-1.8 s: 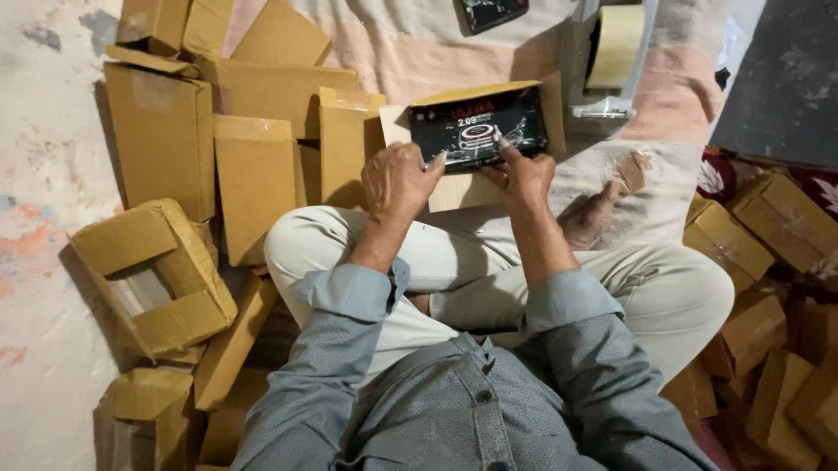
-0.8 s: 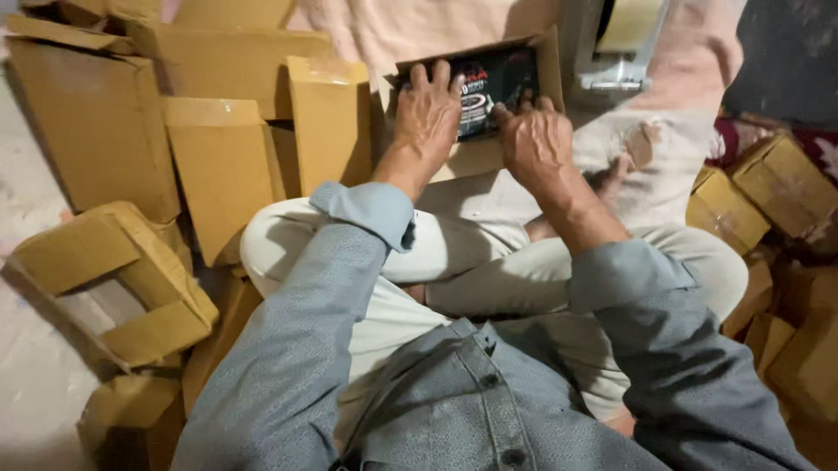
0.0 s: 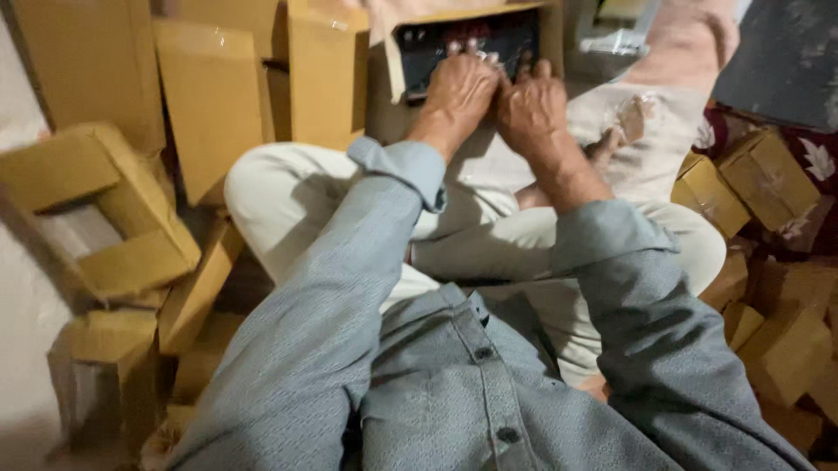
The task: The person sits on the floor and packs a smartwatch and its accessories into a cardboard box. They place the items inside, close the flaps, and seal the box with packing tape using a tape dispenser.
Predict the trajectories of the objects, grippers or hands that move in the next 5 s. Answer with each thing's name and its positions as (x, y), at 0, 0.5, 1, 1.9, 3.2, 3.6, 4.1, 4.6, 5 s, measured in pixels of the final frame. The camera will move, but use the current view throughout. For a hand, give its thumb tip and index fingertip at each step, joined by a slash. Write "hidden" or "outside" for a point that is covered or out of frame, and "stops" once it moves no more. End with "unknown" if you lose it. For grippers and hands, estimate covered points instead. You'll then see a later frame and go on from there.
black smartwatch package: (469, 55) (469, 62) (463, 72) (458, 68) (461, 65) (454, 64) (460, 56) (473, 73) (473, 73)
small brown cardboard box: (471, 60) (466, 68) (462, 75) (458, 72) (467, 73) (464, 75) (469, 79) (473, 87) (475, 78)
left hand: (485, 78)/(478, 81) (469, 67)/(476, 50) (472, 71)/(478, 50) (464, 72)/(483, 46) (424, 104)/(401, 89) (415, 93)/(396, 86) (413, 107)/(417, 54) (453, 172)/(431, 87) (442, 116)/(424, 99)
right hand: (506, 98)/(506, 82) (532, 103)/(543, 71) (550, 77)/(551, 62) (505, 89)/(519, 53) (477, 108)/(509, 55) (429, 91)/(486, 32) (475, 39)/(519, 22) (514, 181)/(508, 108) (523, 96)/(527, 89)

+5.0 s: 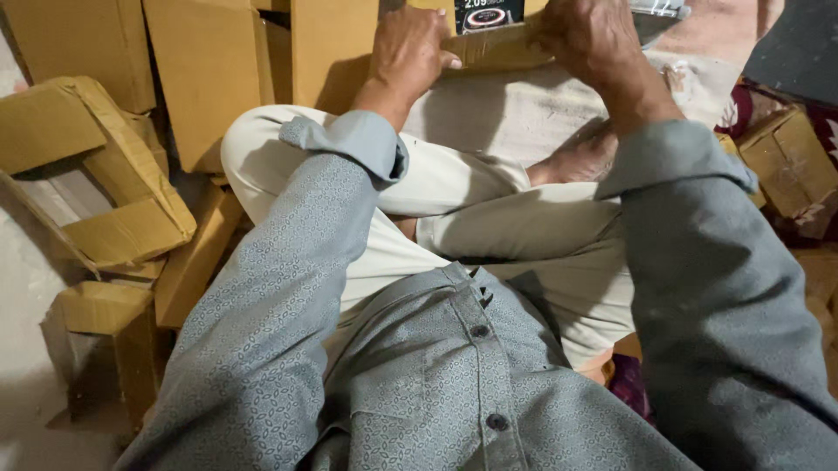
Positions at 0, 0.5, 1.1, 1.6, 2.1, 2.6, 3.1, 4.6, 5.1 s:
small brown cardboard box: (491, 24) (493, 24) (492, 19) (482, 17) (472, 24) (480, 15) (496, 16) (501, 44) (503, 45)
left hand: (454, 64)/(436, 44) (463, 57)/outside (467, 81)/outside (483, 65)/outside (485, 70)/outside (488, 62)/outside (491, 29)/outside (489, 80)/(502, 38) (484, 89)/(513, 36)
right hand: (542, 41)/(547, 34) (532, 45)/outside (493, 80)/outside (500, 64)/outside (505, 77)/outside (515, 65)/outside (511, 20)/(533, 19) unknown

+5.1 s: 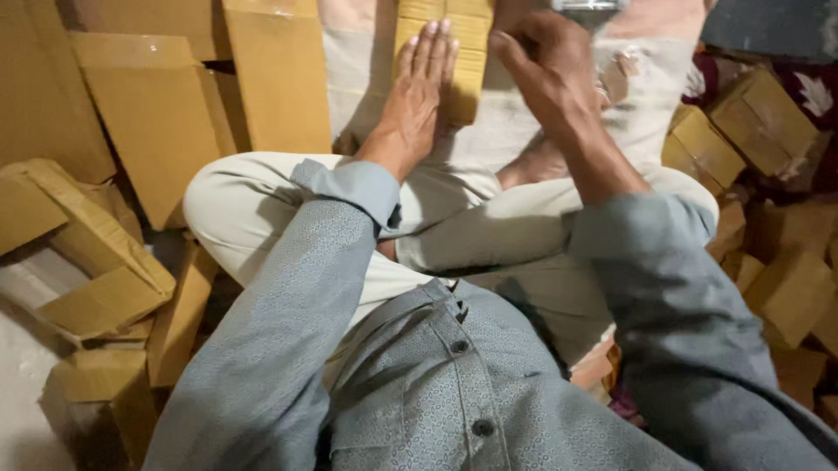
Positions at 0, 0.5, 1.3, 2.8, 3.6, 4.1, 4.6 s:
small brown cardboard box: (443, 50) (429, 35) (433, 29) (428, 48) (418, 58) (428, 45) (438, 35)
left hand: (433, 97)/(450, 39) (432, 87)/(443, 32) (441, 87)/(452, 46) (495, 33)/(456, 10) (530, 37)/(491, 23) (519, 43)/(461, 10) (457, 121)/(448, 45)
right hand: (512, 43)/(527, 34) outside outside (571, 61)/(569, 78) (556, 47)/(565, 72) (571, 63)/(586, 78) (520, 69)/(523, 96)

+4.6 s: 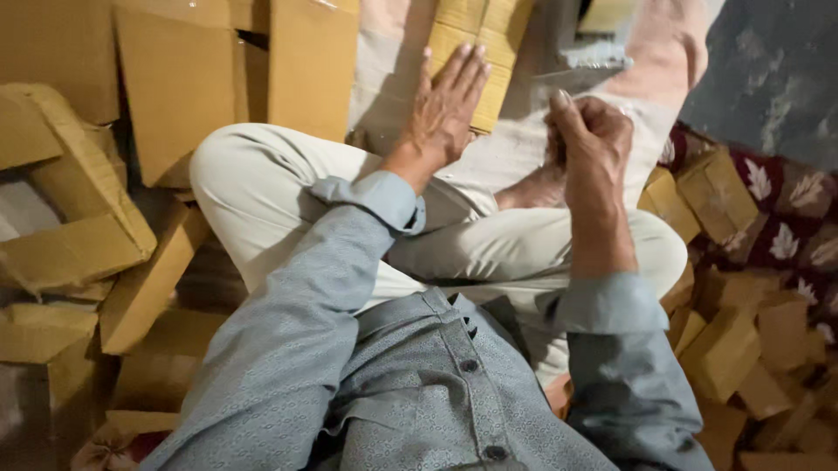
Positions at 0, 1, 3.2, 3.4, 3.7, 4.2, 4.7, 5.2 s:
small brown cardboard box: (478, 52) (489, 44) (488, 53) (491, 50) (494, 49) (465, 37) (450, 49) (451, 38)
left hand: (475, 136)/(485, 64) (467, 122)/(483, 84) (525, 14)/(500, 16) (533, 44)/outside (528, 101)/(504, 21) (452, 82)/(445, 56) (439, 83)/(405, 75) (445, 91)/(399, 58)
right hand: (560, 100)/(556, 127) (488, 34)/(491, 59) (478, 106)/(480, 141) (479, 111)/(478, 137) (508, 133)/(506, 142) (504, 125)/(490, 99) (507, 122)/(526, 83) (446, 105)/(460, 59)

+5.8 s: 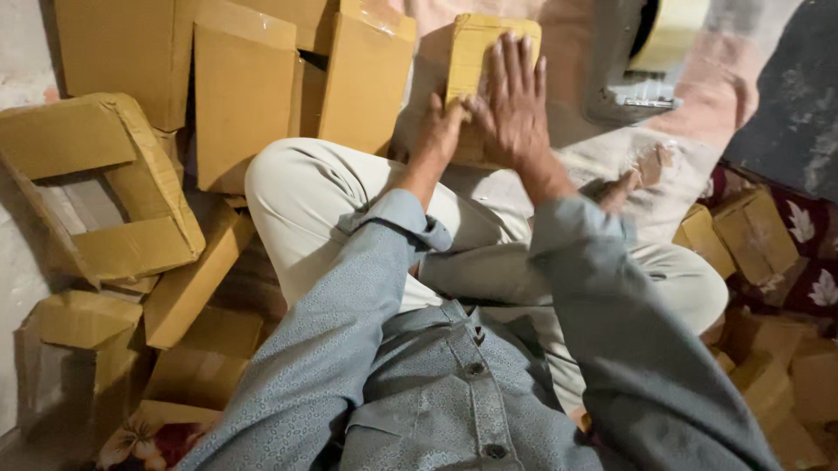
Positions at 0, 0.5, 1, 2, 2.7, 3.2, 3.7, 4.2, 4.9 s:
small brown cardboard box: (492, 86) (499, 93) (523, 99) (475, 87) (482, 84) (482, 84) (482, 84) (482, 84) (492, 77)
left hand: (463, 105)/(439, 85) (481, 107)/(452, 98) (487, 116)/(464, 87) (541, 154)/(528, 91) (576, 106)/(570, 117) (586, 122)/(572, 121) (618, 125)/(575, 137) (626, 138)/(606, 138) (571, 81)/(570, 70)
right hand: (466, 98)/(498, 41) (500, 215)/(513, 188) (560, 157)/(566, 134) (692, 98)/(685, 103) (655, 79)/(655, 92) (639, 120)/(634, 134) (636, 130)/(630, 143) (623, 142)/(621, 148) (553, 97)/(575, 99)

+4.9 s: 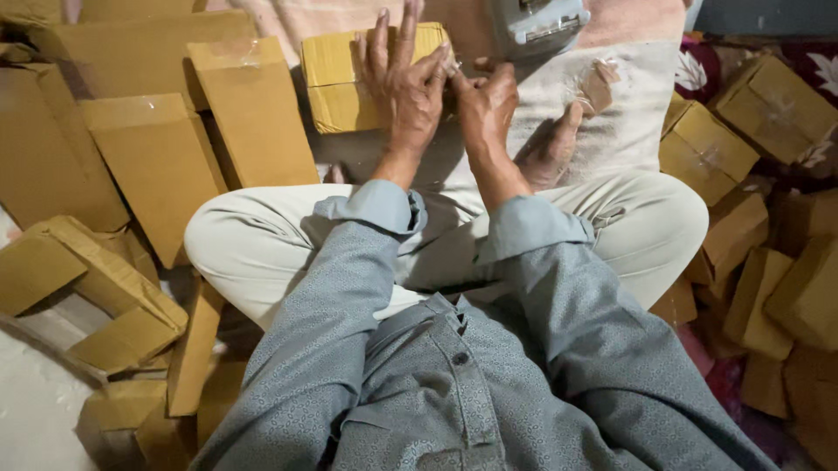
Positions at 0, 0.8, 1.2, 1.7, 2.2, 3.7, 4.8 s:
small brown cardboard box: (377, 79) (376, 76) (390, 65) (386, 103) (403, 86) (379, 87) (384, 96)
left hand: (451, 55)/(450, 44) (435, 49)/(407, 14) (407, 41)/(380, 10) (390, 112)/(331, 91) (447, 120)/(359, 49) (503, 82)/(487, 82) (495, 88)/(463, 25)
right hand: (457, 71)/(484, 64) (443, 101)/(464, 68) (438, 53)/(465, 45) (440, 26)/(455, 34) (434, 223)/(430, 213) (562, 21)/(568, 37) (558, 107)/(570, 109)

